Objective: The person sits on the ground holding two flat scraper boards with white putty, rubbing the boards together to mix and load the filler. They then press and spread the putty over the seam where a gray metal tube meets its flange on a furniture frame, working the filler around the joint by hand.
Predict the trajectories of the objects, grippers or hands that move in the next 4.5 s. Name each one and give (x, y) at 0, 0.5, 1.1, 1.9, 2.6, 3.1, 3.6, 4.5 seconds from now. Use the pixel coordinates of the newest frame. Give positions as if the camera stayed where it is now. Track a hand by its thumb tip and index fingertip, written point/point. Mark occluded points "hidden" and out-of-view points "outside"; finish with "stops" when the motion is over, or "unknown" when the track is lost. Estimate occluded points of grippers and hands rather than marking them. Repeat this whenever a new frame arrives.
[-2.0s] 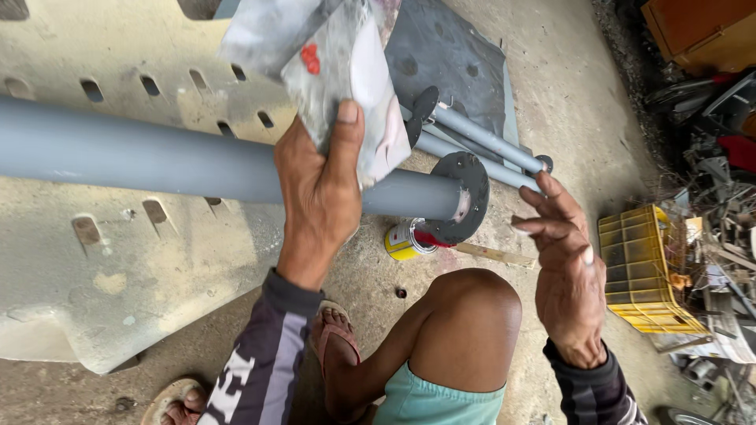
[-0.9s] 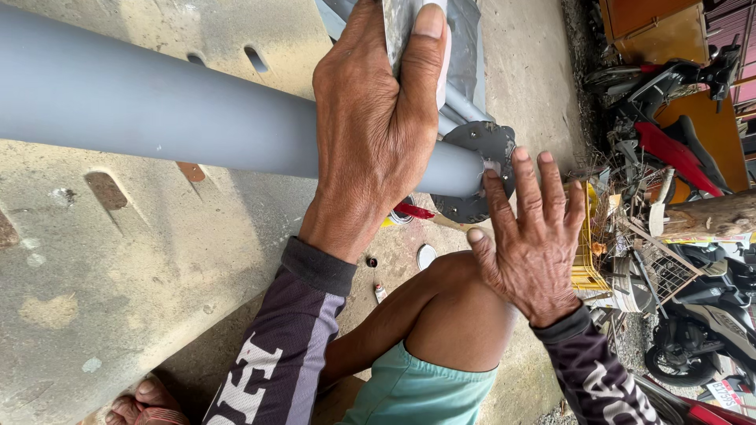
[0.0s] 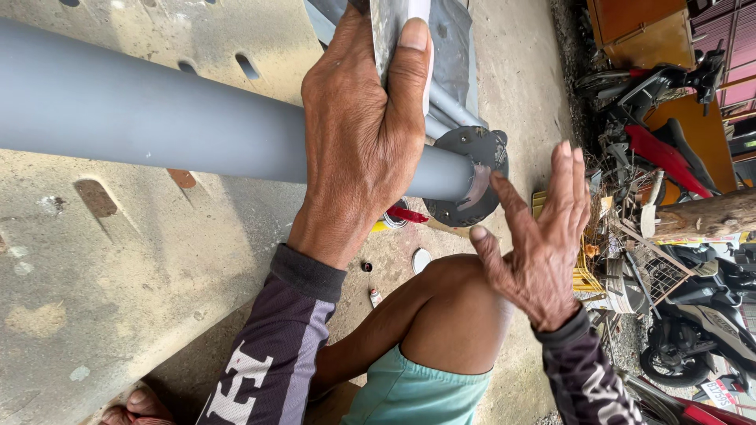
pair of flat scraper boards with putty: (393, 29) (394, 33) (390, 32) (404, 73) (451, 147) outside outside outside
long gray metal tube with black flange: (248, 135) (248, 135) (248, 135) (248, 135) (248, 135) (241, 146) (141, 122) (223, 123)
left hand: (416, 39)/(412, 9) (416, 44)/(405, 4) (406, 45)/(409, 21) (401, 108)/(404, 89) (387, 193)/(412, 145) (197, 37)/outside (317, 29)/(321, 25) (291, 64)/(305, 111)
right hand: (472, 226)/(493, 179) (456, 218)/(479, 167) (426, 250)/(467, 197) (619, 350)/(594, 239) (546, 353)/(558, 220) (474, 211)/(462, 123) (486, 134)/(434, 135) (433, 144)/(415, 38)

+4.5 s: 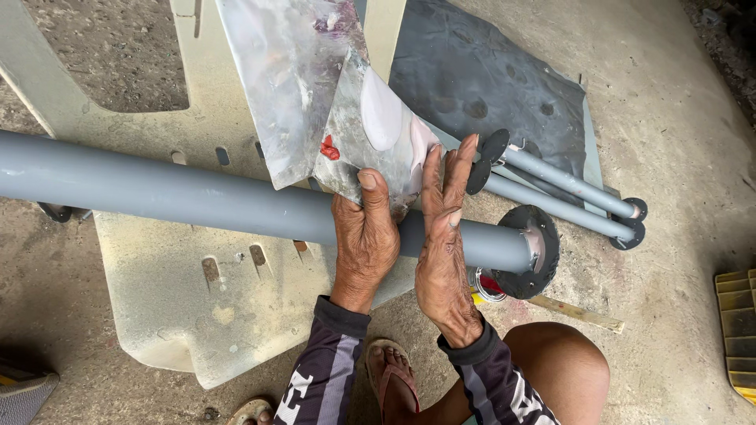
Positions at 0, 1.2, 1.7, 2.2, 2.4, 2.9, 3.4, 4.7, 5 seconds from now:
pair of flat scraper boards with putty: (337, 100) (427, 151) (438, 147) (443, 140) (441, 139) (443, 138) (443, 144) (438, 145) (442, 150)
left hand: (369, 174)/(386, 199) (402, 146)/(419, 152) (412, 140)/(423, 145) (423, 133)/(436, 136) (422, 137)/(438, 135) (422, 138)/(439, 135) (425, 137)/(437, 144) (412, 148)/(429, 141) (414, 142)/(424, 147)
right hand: (457, 220)/(461, 144) (569, 328)/(581, 259) (522, 302)/(562, 237) (514, 313)/(558, 269) (553, 298)/(572, 250) (547, 296)/(563, 250) (538, 295)/(559, 243) (532, 282)/(550, 230) (515, 306)/(550, 246)

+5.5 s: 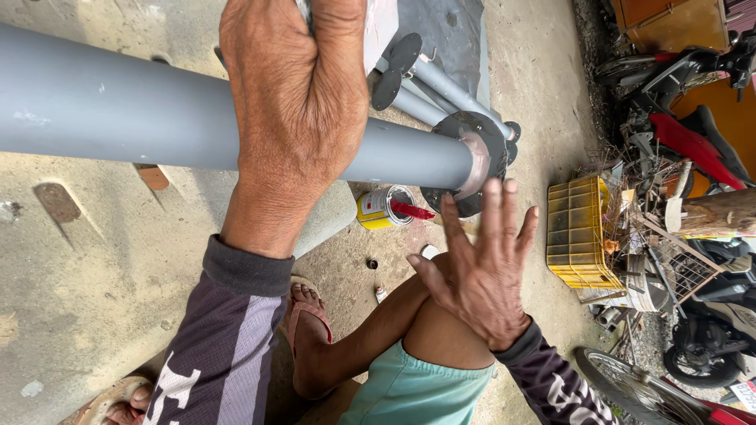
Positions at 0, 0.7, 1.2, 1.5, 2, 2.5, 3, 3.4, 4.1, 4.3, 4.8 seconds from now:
pair of flat scraper boards with putty: (378, 26) outside outside outside outside outside outside outside (331, 25) stops
long gray metal tube with black flange: (207, 122) (183, 125) (214, 128) (193, 132) (216, 114) stops
left hand: (344, 2)/(342, 30) outside outside outside outside/(283, 19) outside/(260, 40) outside/(286, 31) outside/(261, 24) outside/(283, 35) outside/(283, 32) outside/(279, 28)
right hand: (413, 256)/(456, 194) (502, 192)/(492, 131) (499, 131)/(459, 115) (495, 105)/(431, 115) (441, 193)/(490, 97) (328, 190)/(387, 41) (443, 150)/(378, 125) (620, 222)/(552, 189) (454, 209)/(482, 159) (438, 216)/(477, 161) (420, 233)/(467, 174)

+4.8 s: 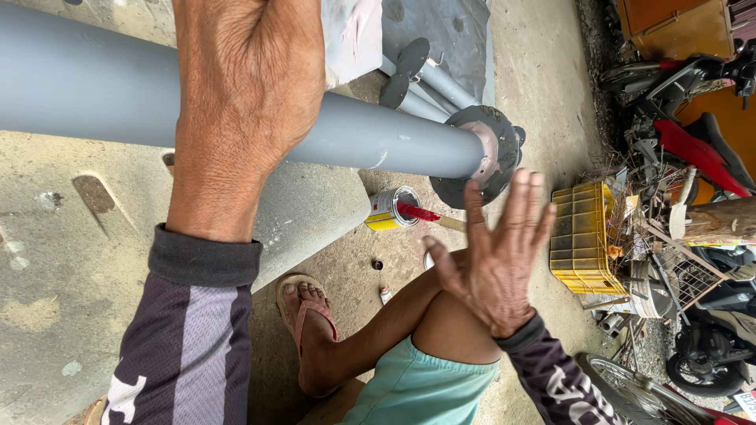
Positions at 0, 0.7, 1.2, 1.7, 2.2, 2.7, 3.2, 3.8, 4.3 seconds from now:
pair of flat scraper boards with putty: (350, 29) (343, 37) outside outside outside outside (335, 22) (345, 32) (343, 38)
left hand: outside/(300, 32) (289, 4)/(292, 37) outside outside outside outside outside/(262, 11) outside/(261, 31) (226, 0)/(259, 38)
right hand: (428, 234)/(474, 176) (424, 226)/(478, 168) (458, 206)/(478, 145) (389, 120)/(435, 1) (382, 144)/(408, 42) (567, 236)/(546, 175) (432, 220)/(488, 161) (468, 209)/(495, 161) (433, 221)/(478, 165)

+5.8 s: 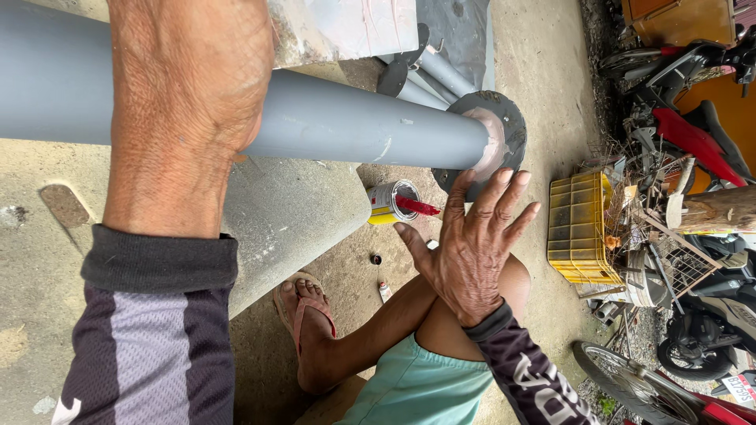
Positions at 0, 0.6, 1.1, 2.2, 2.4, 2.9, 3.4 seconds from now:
pair of flat scraper boards with putty: (340, 26) (322, 4) outside outside outside outside outside
long gray metal tube with black flange: (254, 111) (254, 111) (228, 115) (76, 82) stops
left hand: outside/(241, 41) outside/(223, 18) outside outside outside outside outside
right hand: (398, 227)/(468, 169) (476, 223)/(535, 173) (521, 173)/(506, 104) (454, 156)/(480, 60) (385, 165)/(411, 39) (395, 179)/(388, 79) (668, 185)/(560, 161)

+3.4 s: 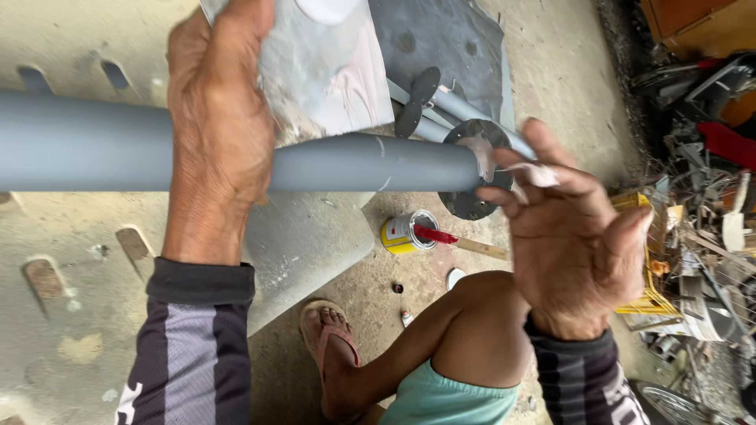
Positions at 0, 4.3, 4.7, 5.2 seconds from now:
pair of flat scraper boards with putty: (313, 50) hidden outside (366, 18)
right hand: (642, 212)/(539, 193) (446, 232)/(471, 187) (426, 174)/(451, 107) (374, 183)/(394, 100)

